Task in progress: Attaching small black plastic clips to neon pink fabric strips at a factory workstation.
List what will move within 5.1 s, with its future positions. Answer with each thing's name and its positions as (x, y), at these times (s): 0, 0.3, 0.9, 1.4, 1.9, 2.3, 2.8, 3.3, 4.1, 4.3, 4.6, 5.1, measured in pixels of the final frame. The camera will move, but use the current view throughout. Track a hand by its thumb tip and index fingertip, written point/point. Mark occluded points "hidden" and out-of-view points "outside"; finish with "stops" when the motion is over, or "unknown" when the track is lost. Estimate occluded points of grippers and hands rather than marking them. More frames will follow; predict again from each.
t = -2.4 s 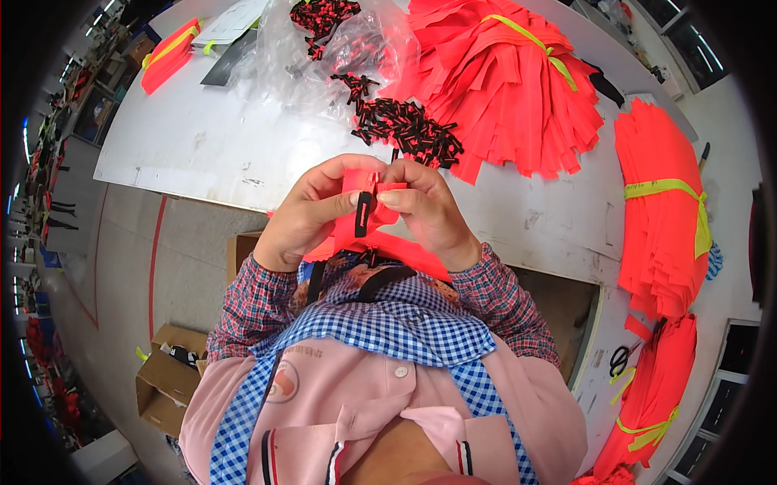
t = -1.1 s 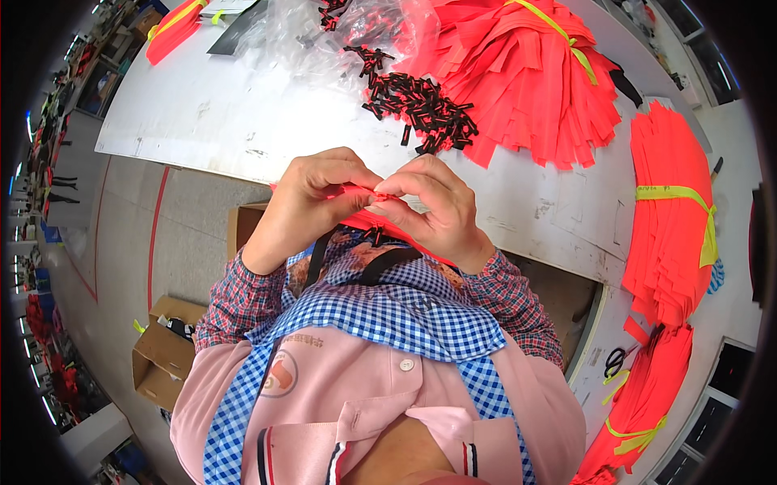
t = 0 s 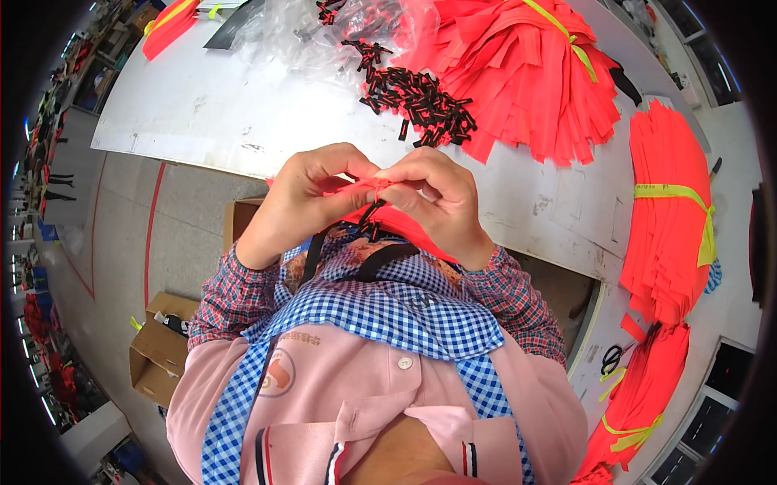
neon pink zipper strip: (379, 204) (369, 208) (368, 195) (377, 192) (392, 168) (413, 160) (463, 208) (398, 221) (381, 224) (388, 234) (380, 214) (283, 208)
bunch of neon pink zipper strips with black pulls: (407, 230) (407, 230) (407, 230) (407, 230) (407, 230) (407, 230) (407, 230) (407, 230) (355, 233) (358, 238) (337, 218) (209, 233)
small black plastic zipper pull: (369, 213) (380, 208) hidden hidden hidden (383, 222) (333, 243) (351, 226) hidden hidden hidden hidden
left hand: (373, 196)/(381, 183) (389, 196)/(382, 191) (384, 183)/(376, 184) (377, 158)/(389, 154) (377, 139)/(385, 115) (406, 189)/(413, 182) (337, 226)/(337, 220) (341, 236)/(347, 200) (339, 238)/(340, 199) (345, 236)/(347, 215) (335, 219)/(334, 205) (198, 208)/(191, 190)
right hand: (377, 198)/(390, 187) (392, 178)/(394, 182) (391, 192)/(390, 176) (390, 163)/(386, 162) (357, 206)/(350, 191) (409, 175)/(402, 163) (605, 207)/(602, 197) (512, 269)/(529, 260) (418, 245)/(433, 208) (431, 252)/(438, 247) (425, 250)/(418, 243) (353, 252)/(327, 229)

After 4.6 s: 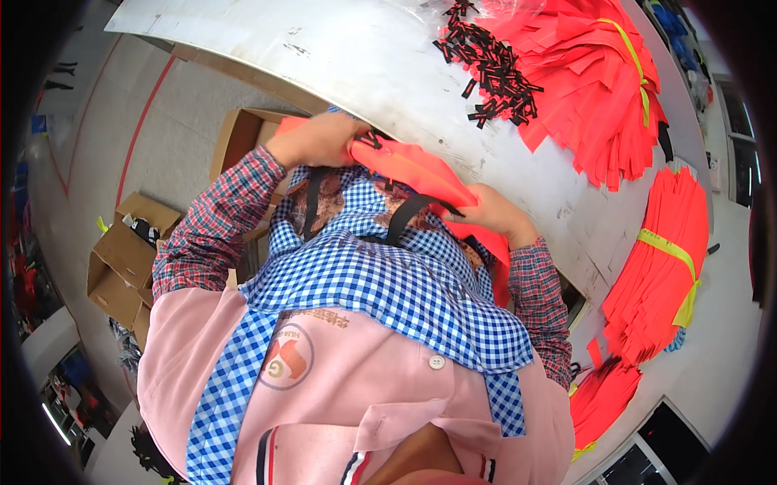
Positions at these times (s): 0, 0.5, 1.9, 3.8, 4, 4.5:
neon pink zipper strip: (413, 166) (311, 129) hidden hidden hidden hidden
bunch of neon pink zipper strips with black pulls: (410, 169) (260, 140) (301, 123) stops
neon pink zipper strip: hidden hidden hidden outside (448, 147) (458, 151)
left hand: (360, 156)/(361, 140) (200, 107)/(198, 84) (458, 66)/(466, 60) unknown
right hand: (450, 219)/(442, 208) (387, 205)/(356, 167) (476, 174)/(477, 166) (509, 129)/(510, 115) (509, 120)/(504, 107) (484, 140)/(473, 129)

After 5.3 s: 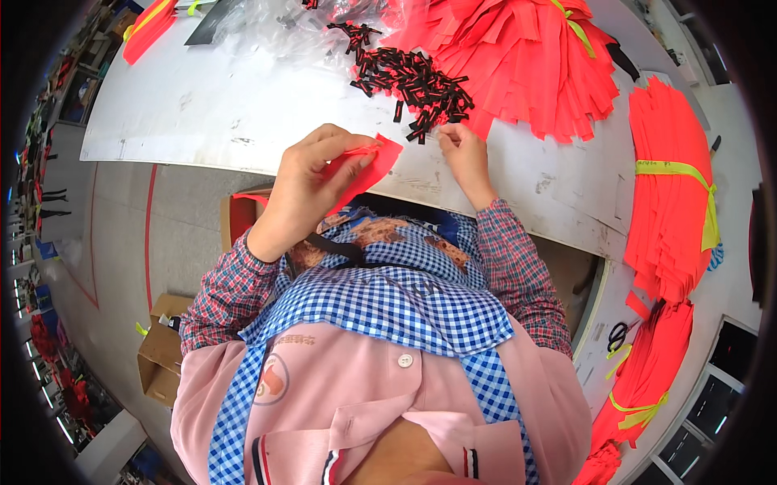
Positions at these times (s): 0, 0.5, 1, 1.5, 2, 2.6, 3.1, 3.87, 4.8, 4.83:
neon pink zipper strip: (368, 173) (375, 171) (381, 153) (398, 163) (402, 172) (393, 178) (386, 195) (383, 180) (383, 186) (382, 186)
small black plastic zipper pull: hidden hidden (422, 169) (419, 138) (422, 149) (424, 161) (397, 181) (404, 191) (400, 203) (400, 203)
left hand: (362, 167)/(375, 148) (364, 168)/(376, 148) (375, 138)/(384, 118) (390, 153)/(407, 131) (392, 160)/(406, 139) (402, 137)/(410, 119) (402, 154)/(427, 130) (396, 176)/(407, 161) (402, 185)/(409, 172) (401, 185)/(408, 173)
right hand: (436, 133)/(440, 133) (440, 122)/(448, 126) (456, 153)/(449, 137) (429, 150)/(436, 101) (428, 152)/(436, 106) (431, 146)/(421, 134) (430, 161)/(415, 154) (404, 181)/(416, 163) (402, 190)/(417, 176) (402, 191)/(417, 177)

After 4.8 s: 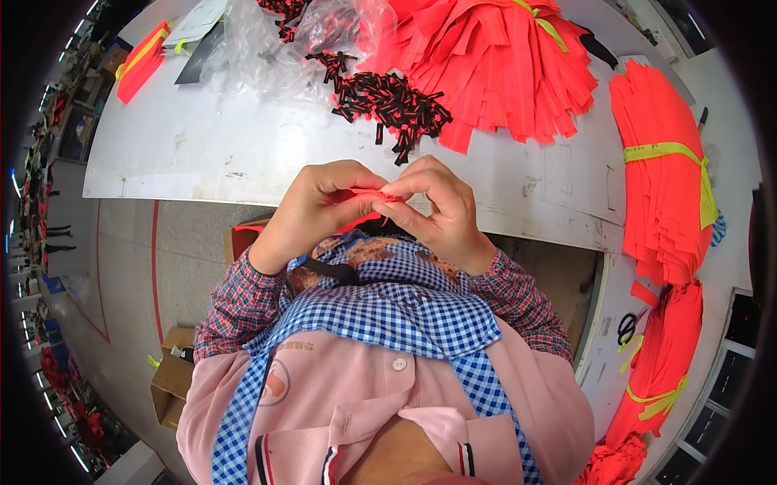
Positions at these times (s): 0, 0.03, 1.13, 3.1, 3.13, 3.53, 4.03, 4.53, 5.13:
neon pink zipper strip: (362, 206) (361, 206) (383, 206) (347, 230) (346, 229) (356, 236) (375, 237) (368, 234) (359, 231)
small black plastic zipper pull: (384, 221) (383, 221) (425, 204) (404, 240) stops
small black plastic zipper pull: hidden hidden hidden hidden hidden (436, 122) (449, 114) (377, 175) (380, 166)
left hand: (380, 203)/(386, 190) (379, 204)/(385, 192) (421, 190)/(420, 184) (336, 181)/(343, 166) (337, 181)/(344, 166) (339, 183)/(342, 170) (347, 172)/(350, 160) (366, 176)/(378, 155) (363, 172)/(368, 155)
right hand: (380, 208)/(392, 193) (380, 208)/(392, 194) (439, 156)/(432, 161) (359, 157)/(356, 170) (364, 159)/(361, 171) (433, 119)/(441, 118) (454, 109)/(453, 106) (390, 168)/(388, 158) (394, 159)/(380, 142)

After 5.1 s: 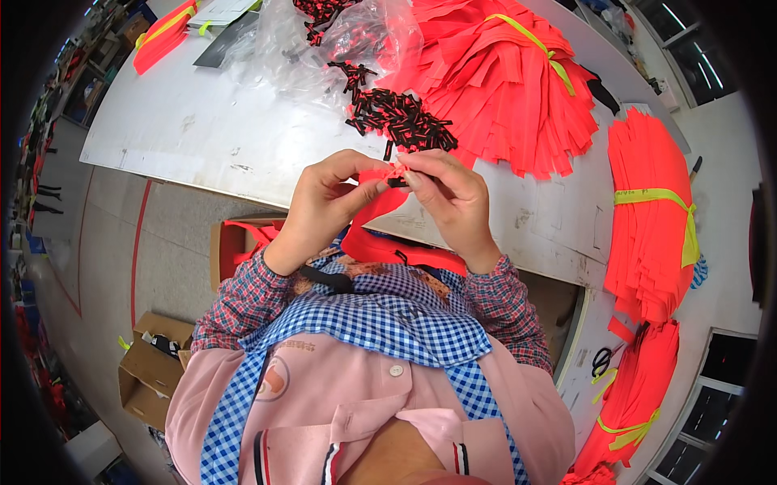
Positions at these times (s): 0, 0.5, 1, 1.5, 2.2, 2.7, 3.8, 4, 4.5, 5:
neon pink zipper strip: (367, 240) (367, 244) (366, 241) (369, 240) (369, 244) (369, 242) (370, 245) (366, 246) (371, 244) (322, 202)
small black plastic zipper pull: (397, 182) (406, 197) (393, 191) (392, 197) (370, 216) hidden (378, 235) (373, 240) (365, 227) (380, 266)
left hand: (378, 184)/(385, 170) (386, 199)/(394, 188) (383, 190)/(392, 163) (372, 180)/(386, 155) (374, 202)/(391, 181) (371, 209)/(382, 197) (371, 217)/(385, 207) (367, 217)/(380, 207) (370, 203)/(372, 196) (135, 123)/(153, 97)
right hand: (410, 177)/(400, 159) (413, 190)/(402, 176) (404, 186)/(396, 175) (407, 192)/(397, 183) (392, 197)/(386, 194) (378, 214)/(390, 194) (377, 225)/(389, 212) (371, 223)/(383, 213) (368, 215)/(378, 204) (389, 254)/(392, 236)

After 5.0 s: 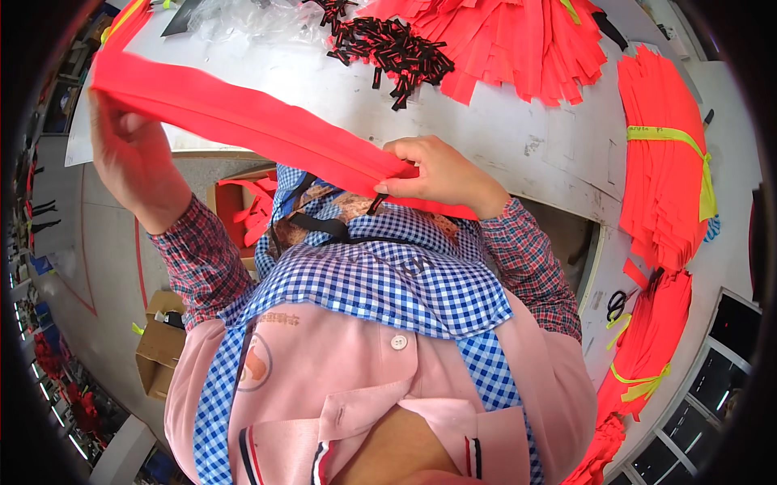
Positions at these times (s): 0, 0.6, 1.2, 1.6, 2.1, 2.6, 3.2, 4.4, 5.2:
neon pink zipper strip: (297, 136) (354, 166) (383, 185) stops
neon pink zipper strip: hidden hidden hidden hidden hidden hidden outside hidden (357, 138)
small black plastic zipper pull: (378, 202) (380, 192) (372, 185) stops
left hand: (85, 107)/(100, 76) (180, 153)/(186, 145) (350, 125)/(361, 105) (421, 54)/(427, 45) outside outside outside unknown
right hand: (386, 188)/(387, 168) (450, 197)/(451, 181) (204, 452)/(194, 406) (217, 439)/(207, 407) (526, 156)/(502, 139) (401, 216)/(403, 188) (460, 51)/(479, 30) (445, 33)/(447, 22) (370, 118)/(372, 129)

